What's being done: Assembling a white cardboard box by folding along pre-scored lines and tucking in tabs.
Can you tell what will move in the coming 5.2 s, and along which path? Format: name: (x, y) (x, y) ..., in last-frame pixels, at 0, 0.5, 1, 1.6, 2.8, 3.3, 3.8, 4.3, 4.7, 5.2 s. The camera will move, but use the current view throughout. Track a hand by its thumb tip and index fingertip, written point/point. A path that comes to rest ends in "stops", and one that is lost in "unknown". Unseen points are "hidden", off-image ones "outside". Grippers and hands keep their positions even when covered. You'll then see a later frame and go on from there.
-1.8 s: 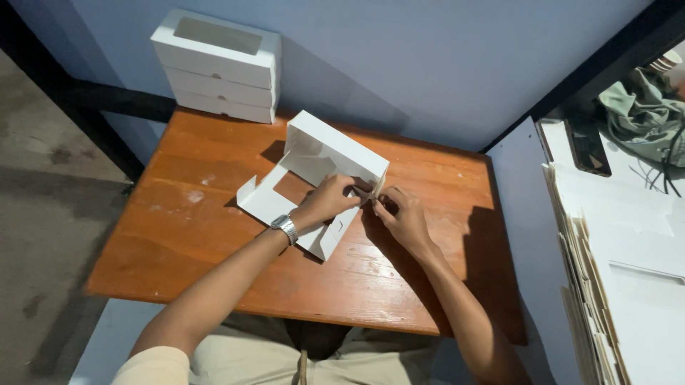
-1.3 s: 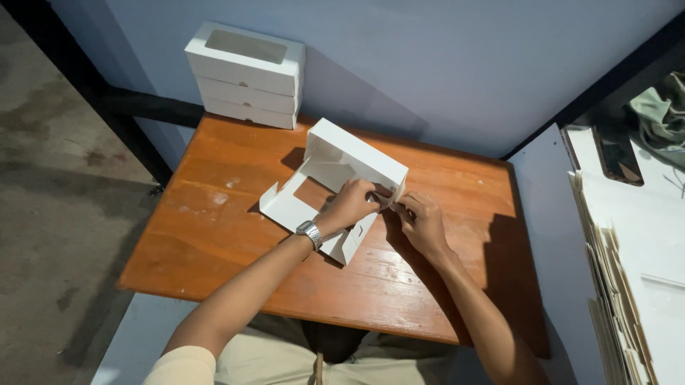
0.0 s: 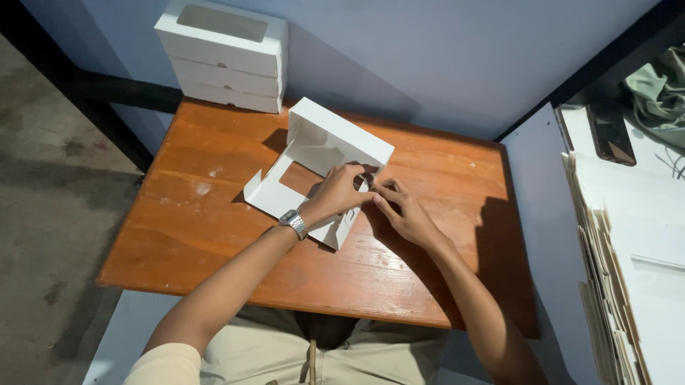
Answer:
white cardboard box with window lid: (321, 169) (327, 169) (358, 178) (368, 178) (374, 175) (375, 176) (381, 179) (381, 191) (382, 199) (384, 192)
left hand: (379, 201)/(371, 184) (377, 207)/(375, 197) (385, 239)/(375, 229) (382, 240)/(372, 230) (323, 139)/(328, 126) (334, 159)/(333, 132) (334, 158)/(346, 118) (337, 132)/(349, 119) (346, 151)/(346, 136) (342, 168)/(347, 121)
right hand: (375, 199)/(368, 187) (420, 170)/(384, 195) (442, 161)/(403, 185) (448, 159)/(412, 191) (427, 162)/(424, 167) (415, 173)/(425, 149) (433, 179)/(440, 141) (440, 167)/(446, 140) (432, 172)/(453, 141) (433, 167)/(443, 141)

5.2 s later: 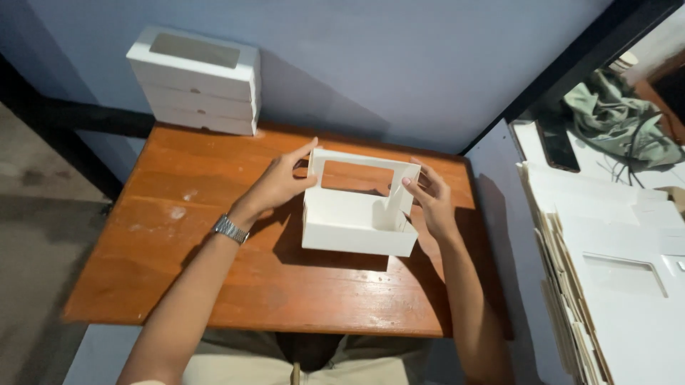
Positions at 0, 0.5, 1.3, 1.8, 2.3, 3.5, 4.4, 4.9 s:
white cardboard box with window lid: (360, 205) (351, 191) (331, 191) (306, 197) stops
left hand: (318, 183)/(321, 140) (303, 160)/(308, 125) (377, 219)/(373, 203) (381, 211)/(365, 212) (359, 201)/(354, 193) (369, 208)/(365, 206) (364, 210)/(359, 207) (362, 202)/(357, 198)
right hand: (404, 180)/(412, 156) (406, 186)/(417, 160) (386, 197)/(398, 166) (362, 216)/(378, 174) (383, 200)/(384, 196) (379, 198)/(376, 197) (374, 200)/(373, 198) (372, 199)/(371, 197)

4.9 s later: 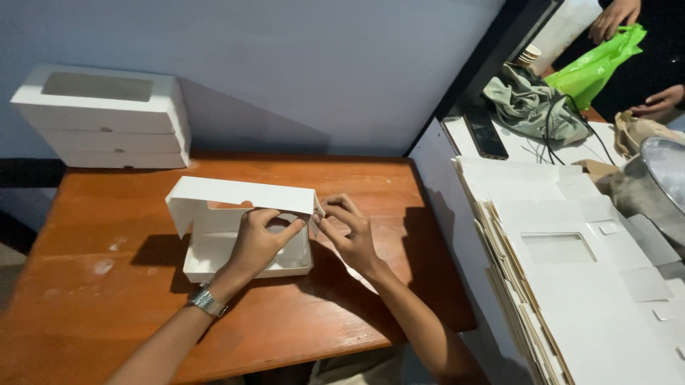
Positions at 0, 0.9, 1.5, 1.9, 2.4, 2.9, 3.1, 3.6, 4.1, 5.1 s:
white cardboard box with window lid: (244, 225) (243, 223) (240, 228) (236, 223) (240, 226) (238, 222) (239, 220) (259, 195) (292, 186) (279, 179)
left hand: (304, 221)/(300, 218) (309, 222)/(304, 216) (304, 221)/(295, 213) (297, 216)/(293, 208) (310, 224)/(297, 202) (303, 223)/(297, 209) (309, 226)/(302, 213) (296, 211)/(289, 202) (312, 228)/(305, 220) (262, 229)/(271, 217)
right hand: (315, 217)/(314, 214) (317, 217)/(317, 218) (398, 194)/(432, 163) (311, 220)/(312, 214) (316, 220)/(314, 220) (316, 219)/(307, 216) (316, 222)/(308, 206) (336, 210)/(329, 187) (336, 207)/(328, 192) (333, 205)/(338, 216)

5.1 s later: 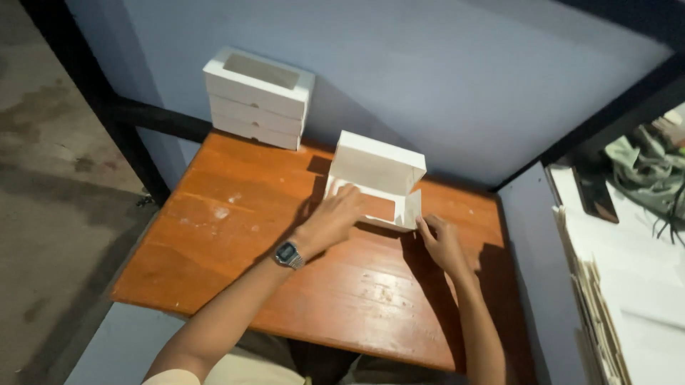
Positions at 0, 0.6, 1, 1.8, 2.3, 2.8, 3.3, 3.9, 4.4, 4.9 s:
white cardboard box with window lid: (375, 182) (364, 170) (363, 175) (359, 179) (360, 182) (356, 183) (356, 188) (352, 187) (350, 191) (355, 181)
left hand: (349, 223)/(361, 214) (390, 217)/(383, 219) (396, 224)/(391, 222) (400, 242)/(388, 222) (406, 238)/(385, 209) (407, 236)/(386, 204) (405, 233)/(391, 208) (408, 226)/(391, 206) (421, 230)/(392, 206) (404, 215)/(400, 213)
right hand: (415, 220)/(416, 231) (400, 224)/(397, 228) (412, 223)/(409, 224) (415, 221)/(414, 224) (412, 228)/(411, 232) (419, 225)/(419, 226) (416, 226)/(415, 229) (408, 229)/(409, 230) (413, 227)/(411, 227) (402, 236)/(404, 218)

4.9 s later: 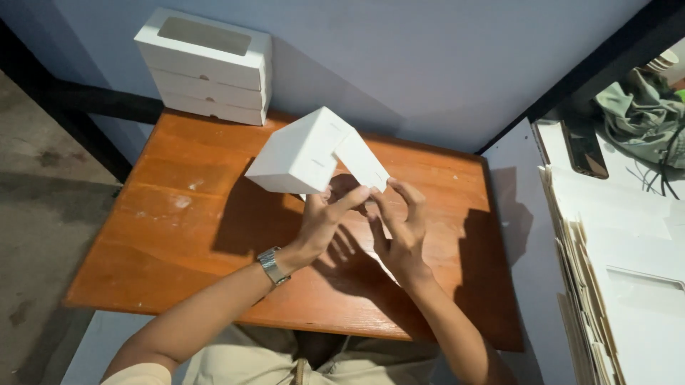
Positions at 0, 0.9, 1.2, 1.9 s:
white cardboard box with window lid: (316, 155) (378, 147) (337, 145) (364, 169)
left hand: (370, 189)/(368, 187) (345, 127)/(355, 139) (306, 127)/(289, 135) (316, 158)/(307, 145)
right hand: (373, 210)/(373, 191) (434, 174)/(469, 146) (401, 180)/(419, 154) (406, 182)/(402, 166)

